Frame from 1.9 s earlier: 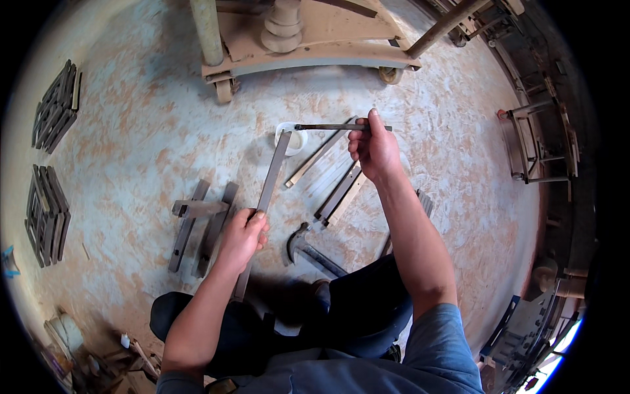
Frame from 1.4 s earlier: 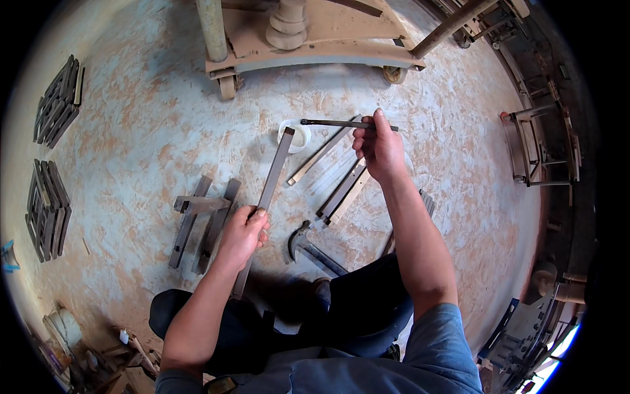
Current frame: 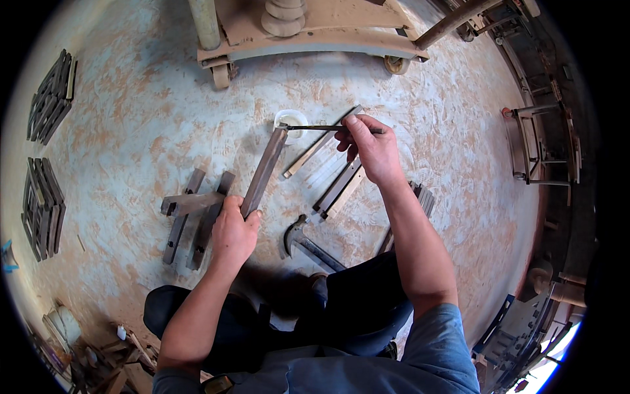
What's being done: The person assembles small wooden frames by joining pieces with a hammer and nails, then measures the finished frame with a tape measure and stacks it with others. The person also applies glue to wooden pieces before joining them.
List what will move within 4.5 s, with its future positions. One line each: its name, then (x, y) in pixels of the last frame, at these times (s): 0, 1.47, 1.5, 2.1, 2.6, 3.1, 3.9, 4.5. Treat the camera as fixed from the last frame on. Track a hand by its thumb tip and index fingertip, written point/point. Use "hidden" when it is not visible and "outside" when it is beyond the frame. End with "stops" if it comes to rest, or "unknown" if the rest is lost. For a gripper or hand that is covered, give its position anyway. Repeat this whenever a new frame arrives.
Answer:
dark wooden slat with tenons: (250, 202) (253, 209) (246, 207) (107, 150) (120, 150) (122, 150) (110, 151) (107, 166)
thin glue brush: (331, 128) (371, 118) (373, 113) (341, 149) (243, 184) (235, 184) (272, 156) (276, 163)
left hand: (257, 213)/(239, 202) (256, 232)/(243, 207) (256, 237)/(245, 210) (84, 149)/(94, 144) (95, 147)/(108, 142) (100, 146)/(110, 144) (106, 158)/(96, 139) (108, 184)/(87, 160)
right hand: (348, 117)/(340, 128) (373, 115)/(366, 117) (380, 109)/(370, 112) (369, 175)/(368, 160) (273, 212)/(268, 193) (271, 205)/(266, 188) (298, 169)/(289, 156) (301, 159)/(289, 151)

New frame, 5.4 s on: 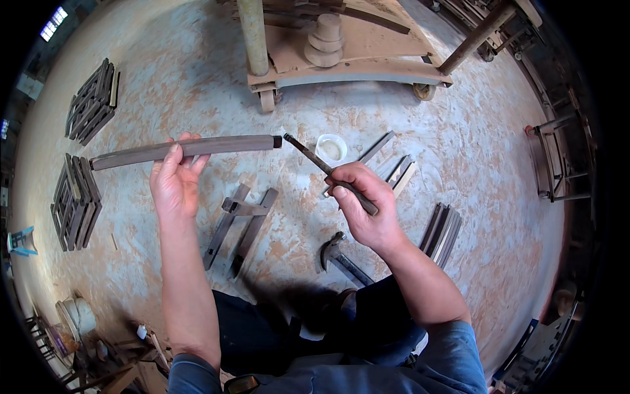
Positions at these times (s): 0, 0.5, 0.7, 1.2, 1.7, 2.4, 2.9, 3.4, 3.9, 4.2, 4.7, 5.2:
dark wooden slat with tenons: (185, 149) (186, 154) (187, 155) (170, 158) (155, 172) (151, 163) (153, 175) (161, 179) (167, 208) (158, 217) (186, 254) (192, 275)
thin glue brush: (329, 171) (300, 173) (295, 170) (335, 148) (333, 157) stops
claw hammer: (345, 264) (345, 264) (345, 264) (345, 264) (345, 264) (345, 264) (346, 262) (344, 262) (337, 226) (343, 220) (345, 201) (333, 203)
left hand: (175, 145)/(175, 139) (167, 145)/(177, 147) (169, 147)/(180, 149) (161, 148)/(169, 152) (150, 161)/(153, 162) (150, 152)/(154, 157) (162, 159)/(156, 176) (168, 165)/(161, 180) (139, 187)/(157, 189) (155, 210)/(156, 210) (202, 255)/(191, 244) (208, 273)/(197, 264)
right hand: (336, 189)/(333, 180) (316, 208)/(315, 187) (313, 205)/(312, 184) (350, 150)/(349, 148) (352, 156)/(350, 159) (349, 228)/(356, 233) (346, 268)/(356, 260) (342, 262)/(347, 254) (346, 198)/(344, 205) (356, 178)/(353, 184) (348, 163)/(344, 169) (337, 156)/(337, 167)

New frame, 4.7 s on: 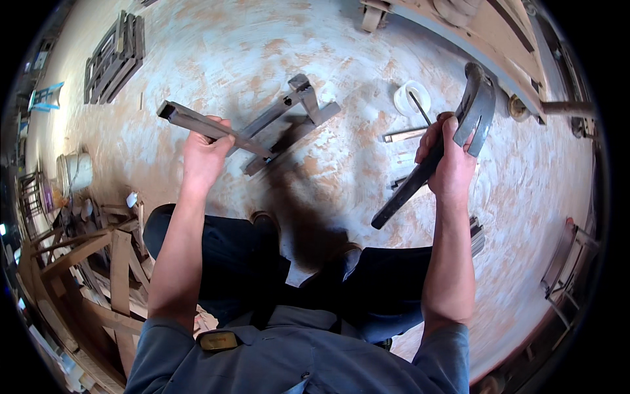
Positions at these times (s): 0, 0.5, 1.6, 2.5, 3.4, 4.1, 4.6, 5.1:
dark wooden slat with tenons: (212, 129) (208, 154) (207, 164) (225, 164) hidden hidden hidden (244, 158)
claw hammer: (438, 153) (419, 148) (420, 154) (322, 86) (155, 235) (171, 224) (112, 257) (181, 256)
left hand: (230, 136)/(222, 120) (227, 159)/(219, 144) (216, 167)/(207, 150) (238, 171)/(229, 156) (243, 170)/(238, 153) (253, 170)/(243, 152) (243, 171)/(239, 155) (254, 169)/(248, 154)
right hand: (446, 117)/(436, 122) (437, 105)/(428, 116) (431, 106)/(424, 109) (371, 135)/(364, 76) (254, 217)/(280, 184) (260, 211)/(283, 181) (232, 227)/(259, 189) (258, 221)/(284, 195)

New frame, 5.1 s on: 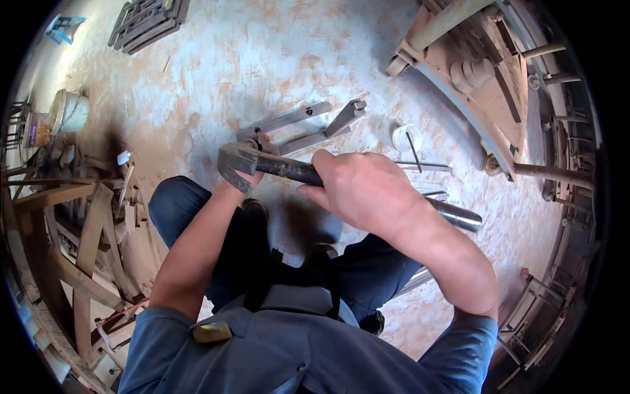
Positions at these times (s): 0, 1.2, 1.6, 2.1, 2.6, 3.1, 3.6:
dark wooden slat with tenons: (264, 145) (243, 101) (223, 64) (228, 96) (228, 100) (230, 100) (232, 112)
claw hammer: (325, 177) (446, 213) (440, 201) (421, 204) (418, 205) (416, 203) (414, 120)
curved wooden rail with crosspiece: (305, 141) (240, 11) outside (246, 36) (244, 44) (240, 47) (271, 69)
left hand: (270, 157)/(269, 143) (261, 98)/(254, 96) (245, 58)/(234, 57) (246, 93)/(239, 90) (244, 96)/(237, 93) (247, 94)/(240, 94) (249, 108)/(247, 111)
right hand: (315, 187)/(335, 173) (442, 227)/(433, 229) (440, 211)/(424, 215) (421, 209)/(409, 216) (417, 208)/(407, 217) (414, 207)/(404, 216) (402, 132)/(410, 128)

